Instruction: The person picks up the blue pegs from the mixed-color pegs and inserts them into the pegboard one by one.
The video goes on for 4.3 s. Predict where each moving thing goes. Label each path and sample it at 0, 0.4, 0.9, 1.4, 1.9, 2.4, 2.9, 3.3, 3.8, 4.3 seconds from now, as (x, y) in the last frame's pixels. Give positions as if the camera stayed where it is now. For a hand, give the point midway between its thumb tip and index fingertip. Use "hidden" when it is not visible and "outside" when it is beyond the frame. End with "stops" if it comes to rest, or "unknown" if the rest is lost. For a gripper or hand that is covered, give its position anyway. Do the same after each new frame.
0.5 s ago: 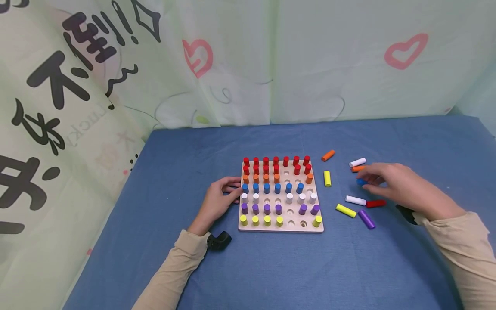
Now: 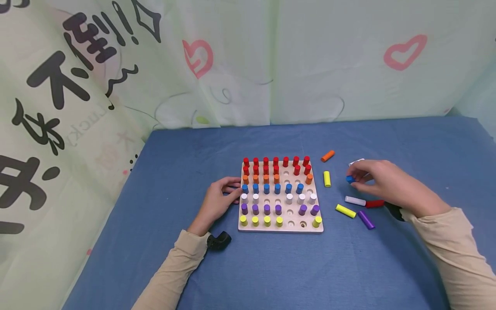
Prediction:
blue wooden peg: (350, 179) (345, 178) (337, 178) (329, 180) (324, 180) (316, 184) (313, 185) stops
right hand: (353, 183) (348, 181) (340, 181) (333, 183) (328, 182) (321, 186) (318, 187) stops

